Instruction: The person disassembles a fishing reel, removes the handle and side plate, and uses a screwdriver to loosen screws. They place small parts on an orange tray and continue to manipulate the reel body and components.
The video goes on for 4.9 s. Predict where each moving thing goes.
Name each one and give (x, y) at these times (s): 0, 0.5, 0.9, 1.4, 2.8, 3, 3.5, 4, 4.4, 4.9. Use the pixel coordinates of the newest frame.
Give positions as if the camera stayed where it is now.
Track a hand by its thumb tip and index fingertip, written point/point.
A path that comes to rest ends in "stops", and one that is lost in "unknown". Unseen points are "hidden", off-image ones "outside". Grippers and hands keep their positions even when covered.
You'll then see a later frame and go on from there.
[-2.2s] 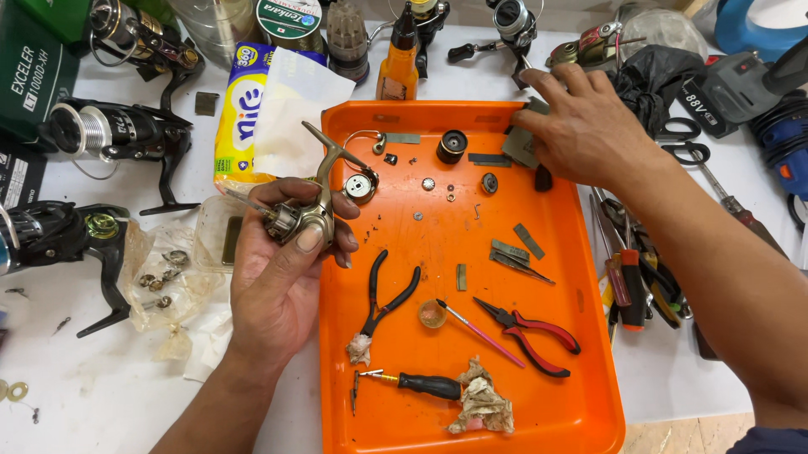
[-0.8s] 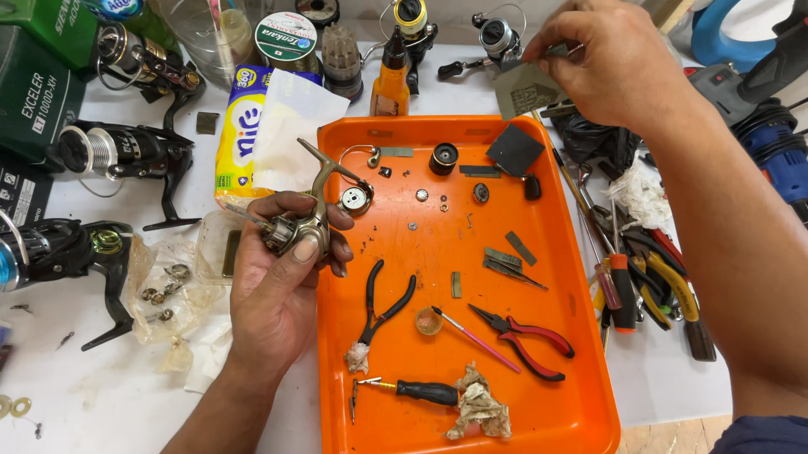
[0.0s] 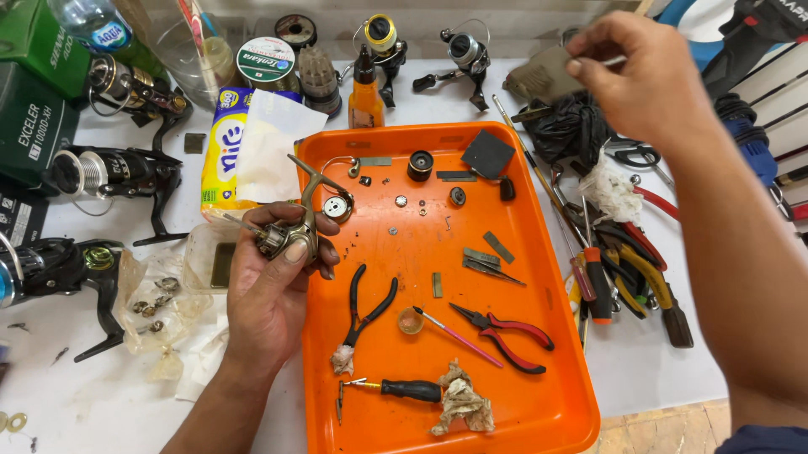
metallic fishing reel body: (294, 237) (287, 236) (290, 240) (290, 239) (289, 240) (288, 239) (283, 240) (322, 263) outside (102, 314)
gray printed sandpaper piece: (554, 73) (424, 102) stops
black sandpaper square: (487, 154) (487, 154) (481, 160) (470, 88) (446, 106) stops
black cylindrical reel part: (420, 165) (420, 165) (420, 165) (420, 165) (420, 165) (418, 165) (435, 147) (416, 167) stops
left hand: (301, 248)/(295, 220) (295, 250)/(290, 221) (297, 251)/(294, 224) (297, 250)/(295, 223) (295, 253)/(293, 226) (293, 252)/(294, 223) (288, 252)/(290, 223) (337, 280)/(338, 251) (52, 283)/outside (128, 311)/(95, 293)
right hand: (570, 66)/(571, 56) (453, 94)/(454, 78) (500, 146)/(465, 140) (484, 78)/(487, 67) (481, 150)/(481, 131) (424, 177)/(417, 142) (436, 143)/(433, 126) (391, 185)/(385, 152) (271, 258)/(265, 238) (325, 280)/(318, 257)

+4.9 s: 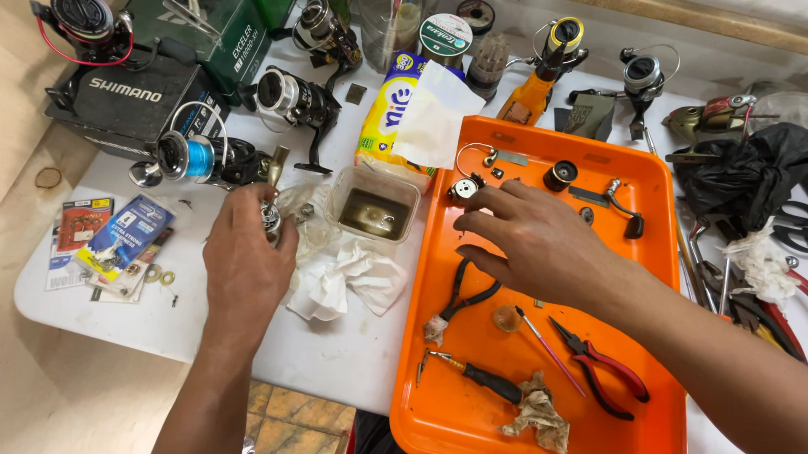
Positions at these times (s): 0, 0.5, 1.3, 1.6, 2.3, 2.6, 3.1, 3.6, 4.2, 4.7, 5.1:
metallic fishing reel body: (269, 214) (191, 224) (525, 277) (541, 288) (289, 173) (221, 179) (247, 178) (542, 278) (525, 269) (475, 186) (456, 174)
clear plastic bag of bearings: (303, 217) (275, 226) (529, 322) (545, 333) (363, 203) (292, 202) (297, 232) stops
left hand: (287, 219)/(270, 195) (226, 216)/(195, 200) (523, 281)/(545, 272) (533, 286)/(566, 284) (335, 178)/(308, 141) (277, 180)/(231, 158) (288, 168)/(259, 149) (535, 233)/(563, 256) (514, 297)/(545, 245) (485, 198)/(481, 156) (476, 186)/(460, 164)
right hand: (463, 250)/(463, 228) (468, 255)/(467, 235) (566, 291)/(549, 267) (597, 283)/(595, 289) (579, 283)/(574, 244) (592, 290)/(588, 252) (632, 283)/(629, 252) (616, 254)/(595, 246) (606, 258)/(590, 259) (594, 256)/(603, 246) (575, 252)/(573, 247)

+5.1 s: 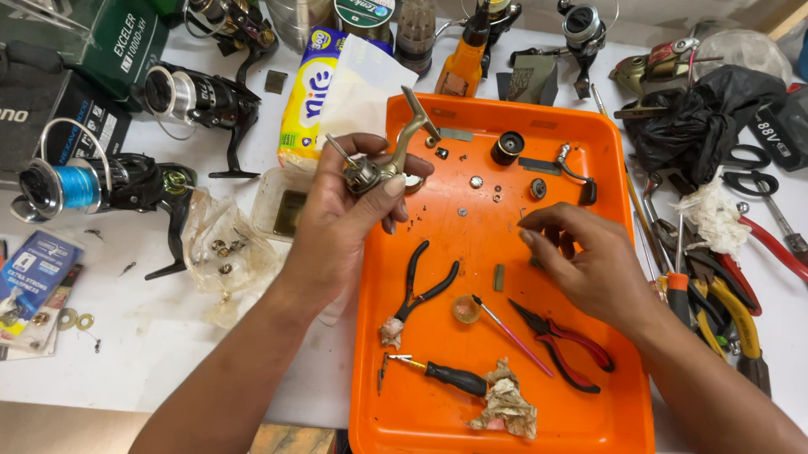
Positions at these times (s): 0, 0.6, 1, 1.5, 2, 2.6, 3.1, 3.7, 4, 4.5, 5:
metallic fishing reel body: (376, 175) (368, 176) (377, 187) (377, 189) (391, 197) (437, 227) (388, 189) (413, 201) (412, 199) (461, 237) (469, 252)
left hand: (399, 187)/(380, 162) (383, 196)/(376, 146) (369, 187)/(379, 150) (359, 183)/(374, 147) (377, 214)/(393, 150) (439, 260)/(444, 164) (383, 206)/(382, 132) (396, 199)/(413, 141) (399, 204)/(411, 137) (456, 254)/(458, 170) (466, 279)/(471, 178)
right hand: (526, 236)/(523, 230) (421, 209)/(419, 211) (415, 213)/(412, 225) (423, 218)/(419, 219) (464, 209)/(459, 211) (516, 226)/(513, 220) (524, 191)/(526, 205) (513, 229)/(526, 222) (513, 235)/(527, 229) (490, 261)/(509, 249) (484, 271)/(506, 264)

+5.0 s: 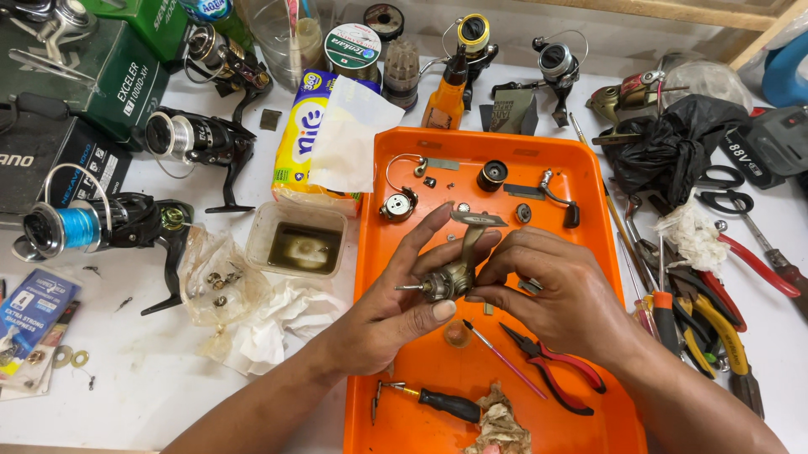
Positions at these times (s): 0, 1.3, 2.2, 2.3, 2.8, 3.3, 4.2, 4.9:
metallic fishing reel body: (449, 279) (451, 286) (448, 289) (447, 288) (447, 285) (447, 283) (467, 302) (468, 309)
left hand: (447, 304)/(449, 208) (460, 318)/(450, 219) (465, 320)/(445, 220) (463, 320)/(444, 219) (462, 317)/(437, 214) (461, 316)/(435, 211) (476, 339)/(471, 265) (467, 338)/(467, 290)
right hand: (467, 295)/(487, 288) (472, 290)/(484, 281) (476, 280)/(482, 278) (476, 278)/(482, 276) (475, 280)/(477, 274) (475, 282)/(476, 276) (485, 309)/(489, 300) (483, 318)/(491, 308)

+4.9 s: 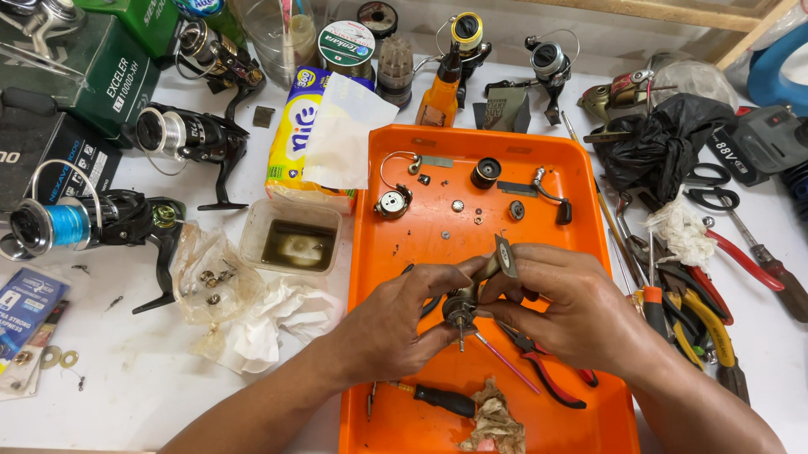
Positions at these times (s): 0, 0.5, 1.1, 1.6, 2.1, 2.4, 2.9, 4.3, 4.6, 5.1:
metallic fishing reel body: (462, 304) (464, 312) (468, 320) (468, 314) (465, 309) (448, 282) (417, 247) (426, 277) (434, 289) (440, 292)
black and orange screwdriver: (434, 396) (434, 396) (434, 396) (434, 396) (434, 396) (434, 396) (434, 396) (529, 320) (520, 306) (522, 306)
left hand: (461, 333)/(461, 284) (466, 331)/(477, 311) (477, 354)/(476, 314) (479, 346)/(473, 305) (478, 342)/(470, 302) (459, 311)/(453, 275) (419, 269)/(403, 235) (435, 309)/(417, 271) (445, 323)/(435, 283) (450, 325)/(441, 285)
right hand: (477, 312)/(485, 302) (476, 313)/(522, 263) (487, 319)/(496, 272) (486, 313)/(496, 271) (481, 307)/(492, 273) (500, 277)/(494, 224) (541, 264)/(553, 266) (541, 333)/(533, 304) (528, 312)/(523, 289) (532, 313)/(523, 286)

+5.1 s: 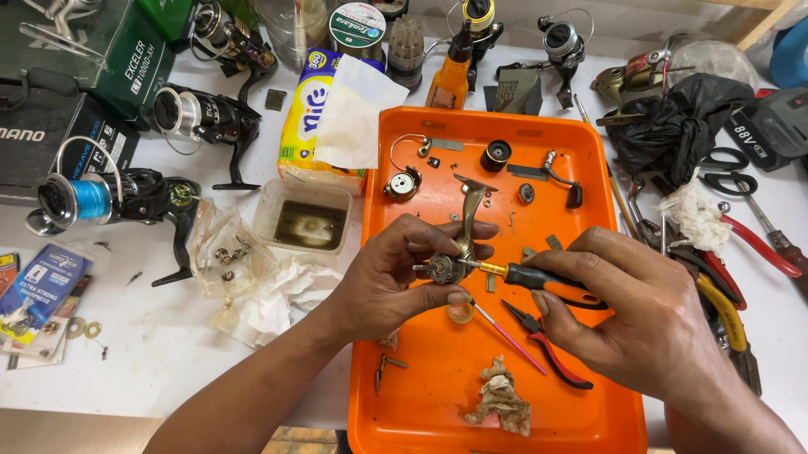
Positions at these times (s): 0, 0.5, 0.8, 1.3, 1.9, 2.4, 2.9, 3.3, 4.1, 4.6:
metallic fishing reel body: (449, 264) (452, 265) (453, 264) (445, 256) (445, 261) (447, 262) (442, 255) (444, 256) (440, 251) (439, 251)
black and orange screwdriver: (532, 277) (534, 280) (533, 275) (526, 261) (525, 261) (525, 255) (523, 249) (523, 245) (517, 243) (516, 247)
left hand: (459, 296)/(451, 256) (465, 298)/(461, 259) (467, 294)/(459, 258) (462, 287)/(454, 243) (466, 288)/(455, 249) (465, 288)/(458, 250) (467, 278)/(456, 232) (471, 279)/(460, 236) (467, 274)/(453, 231) (466, 273)/(455, 227)
right hand: (541, 286)/(532, 260) (543, 292)/(531, 264) (541, 301)/(555, 262) (542, 273)/(553, 264) (574, 242)/(539, 266) (599, 238)/(558, 287) (579, 253)/(553, 232) (579, 244)/(555, 222) (573, 248)/(544, 232) (551, 242)/(533, 236)

